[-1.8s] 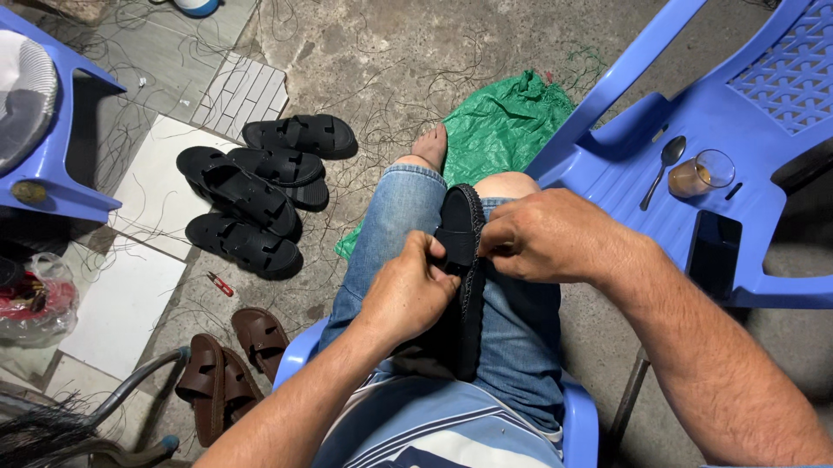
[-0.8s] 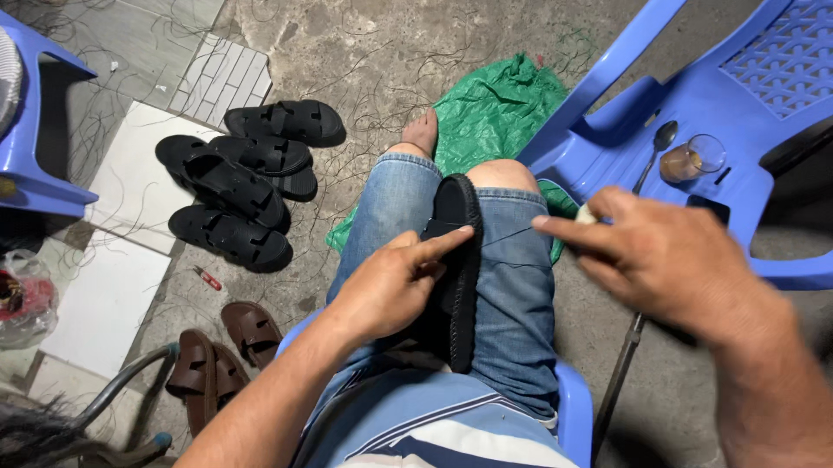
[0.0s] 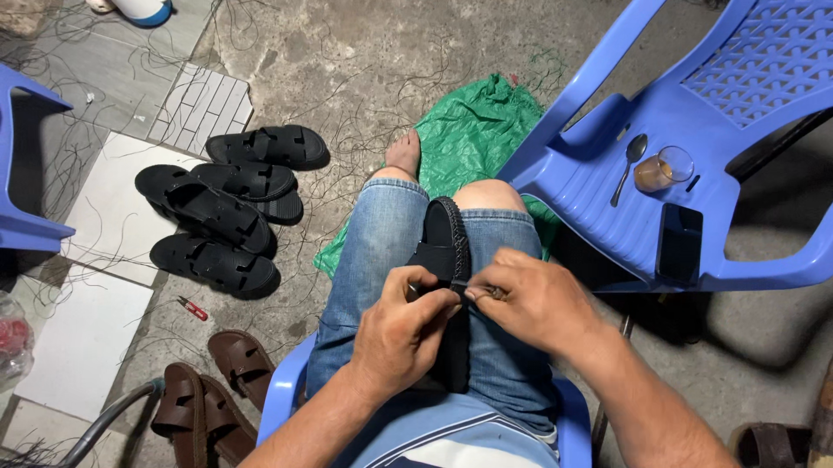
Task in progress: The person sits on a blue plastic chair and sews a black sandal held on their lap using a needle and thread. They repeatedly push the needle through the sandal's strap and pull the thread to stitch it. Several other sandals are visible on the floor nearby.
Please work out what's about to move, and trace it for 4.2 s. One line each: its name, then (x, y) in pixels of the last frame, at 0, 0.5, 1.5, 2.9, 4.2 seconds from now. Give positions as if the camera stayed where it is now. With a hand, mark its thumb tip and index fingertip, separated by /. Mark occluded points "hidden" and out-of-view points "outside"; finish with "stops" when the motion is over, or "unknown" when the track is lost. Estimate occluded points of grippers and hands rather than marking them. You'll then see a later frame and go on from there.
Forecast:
brass-handled sewing awl: (489, 291) (549, 274) (509, 280) hidden hidden
black thread: (458, 286) (486, 266) (426, 296) hidden (433, 284)
left hand: (449, 314)/(450, 299) (413, 314)/(402, 301) (384, 320)/(393, 309) (441, 289)/(430, 228) (433, 296)/(414, 282)
right hand: (472, 294)/(473, 289) (546, 264)/(555, 232) (481, 290)/(478, 259) (475, 280)/(465, 265) (470, 263)/(468, 262)

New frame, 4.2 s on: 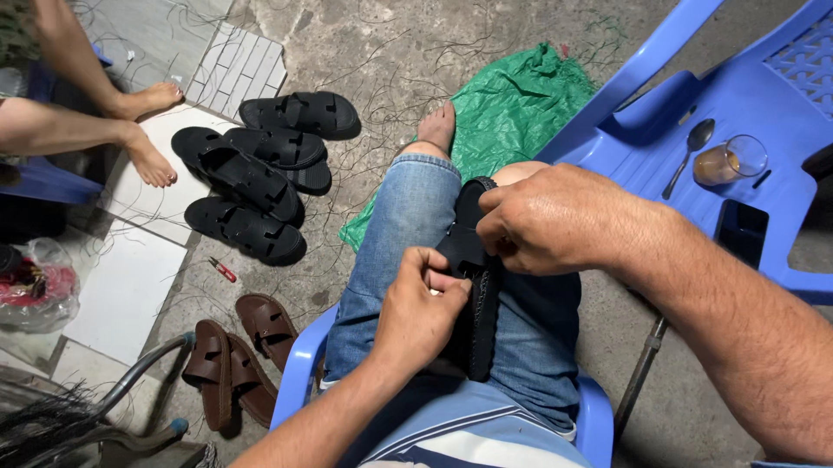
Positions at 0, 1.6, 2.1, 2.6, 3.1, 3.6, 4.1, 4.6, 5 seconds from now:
brass-handled sewing awl: hidden (570, 263) (551, 286) (531, 271) (586, 299) (519, 266) hidden hidden hidden
black thread: (465, 274) hidden (444, 276) (452, 297) hidden hidden hidden hidden hidden
left hand: (464, 287)/(444, 269) (477, 301)/(480, 287) (423, 297)/(416, 288) (456, 317)/(445, 286) (354, 279)/(382, 276) (477, 291)/(468, 211) (483, 282)/(482, 208) (485, 278)/(484, 205) (492, 280)/(491, 203)
right hand: (507, 256)/(505, 254) (532, 280)/(530, 281) (537, 275)/(534, 241) (501, 271)/(500, 267) (559, 307)/(555, 272) (535, 283)/(508, 260) (540, 278)/(500, 254) (534, 278)/(503, 254) (519, 266)/(502, 253)

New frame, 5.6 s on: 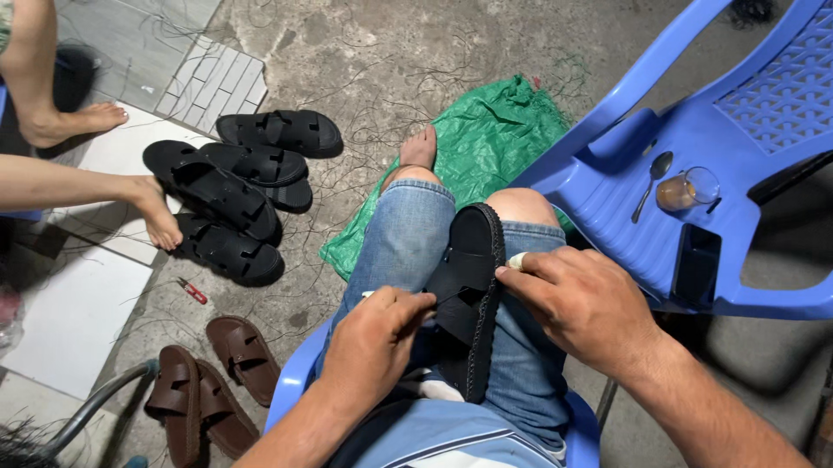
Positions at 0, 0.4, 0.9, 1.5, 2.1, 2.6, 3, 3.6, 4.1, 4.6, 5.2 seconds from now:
black sandal: (467, 299) (475, 298) (475, 306) (479, 310) (483, 301) (479, 305) (477, 310) (478, 313) (478, 313) (475, 308) (473, 299)
brass-handled sewing awl: hidden hidden hidden hidden hidden (534, 294) (824, 262) (545, 284) (552, 303) hidden hidden
black thread: (449, 298) (458, 296) (471, 294) (496, 282) (520, 270) (494, 292) (481, 291) (532, 258) (527, 266) hidden hidden
left hand: (423, 319)/(435, 299) (475, 343)/(480, 336) (473, 311)/(449, 290) (465, 309)/(473, 280) (506, 306)/(505, 277) (483, 321)/(487, 308) (455, 324)/(455, 302) (441, 344)/(454, 332) (419, 326)/(422, 331) (469, 310)/(461, 246) (485, 300)/(488, 238)
right hand: (527, 298)/(502, 272) (516, 289)/(503, 275) (513, 289)/(511, 273) (517, 297)/(510, 290) (580, 308)/(533, 266) (507, 297)/(513, 286) (797, 233)/(808, 215) (515, 284)/(513, 281) (522, 297)/(517, 282) (530, 303)/(497, 277) (517, 305)/(496, 270)

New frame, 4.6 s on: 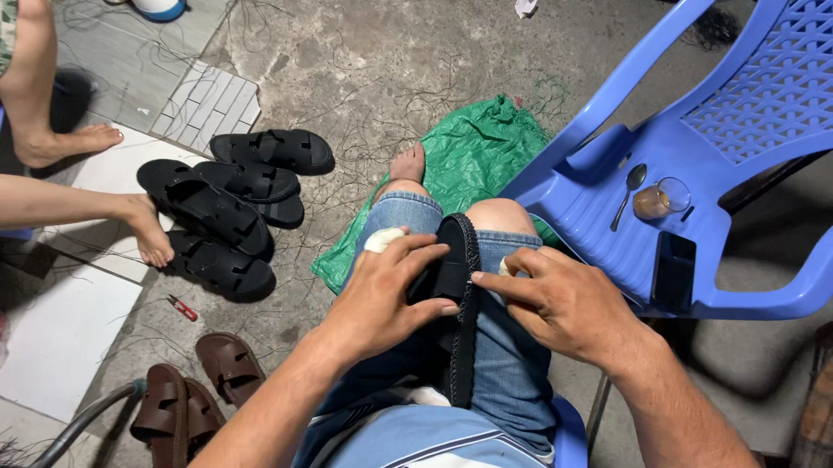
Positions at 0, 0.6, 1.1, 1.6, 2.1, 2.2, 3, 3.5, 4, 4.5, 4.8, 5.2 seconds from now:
brass-handled sewing awl: hidden hidden hidden hidden hidden hidden hidden (530, 272) (520, 284) (662, 250) (524, 280) (522, 289)
black thread: hidden hidden (431, 300) hidden hidden hidden hidden (491, 275) (470, 291) (449, 308) (520, 251) (515, 251)
left hand: (451, 310)/(443, 249) (468, 301)/(468, 242) (414, 322)/(416, 301) (449, 324)/(453, 318) (449, 310)/(423, 293) (449, 308)/(423, 293) (485, 312)/(463, 267) (483, 280)/(484, 268) (473, 321)/(473, 308) (438, 328)/(427, 305) (436, 356)/(442, 369) (432, 319)/(431, 324)
right hand: (510, 303)/(477, 279) (497, 305)/(477, 272) (499, 289)/(475, 276) (486, 282)/(489, 273) (478, 279)/(479, 275) (477, 280)/(477, 279) (522, 288)/(486, 266) (500, 274)/(494, 267) (495, 289)/(498, 276) (627, 244)/(640, 209) (497, 277)/(493, 271) (491, 288)/(489, 283)

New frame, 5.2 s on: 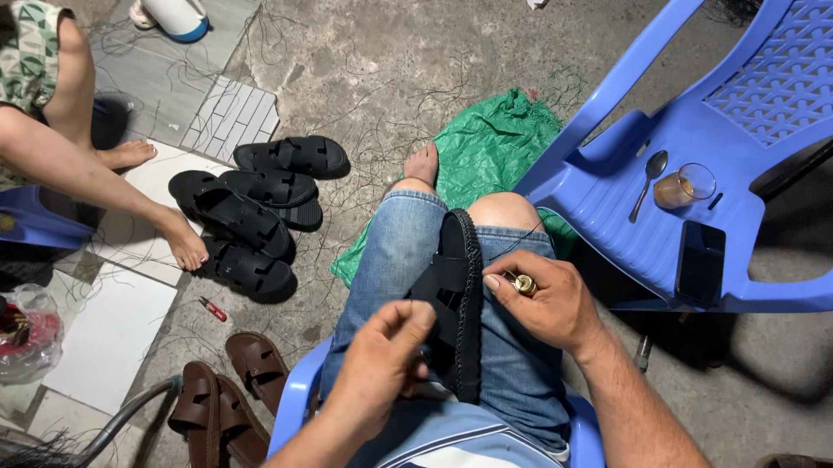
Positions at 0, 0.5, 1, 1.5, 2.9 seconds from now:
black sandal: (452, 304) (452, 304) (452, 304) (456, 291) (448, 284)
left hand: (430, 313)/(431, 318) (424, 322)/(422, 334) (399, 297)/(385, 253) (468, 301)/(461, 233) (470, 295)/(465, 225)
right hand: (490, 282)/(488, 277) (499, 288)/(498, 285) (656, 299)/(642, 270) (512, 286)/(484, 268) (478, 276)/(481, 263)

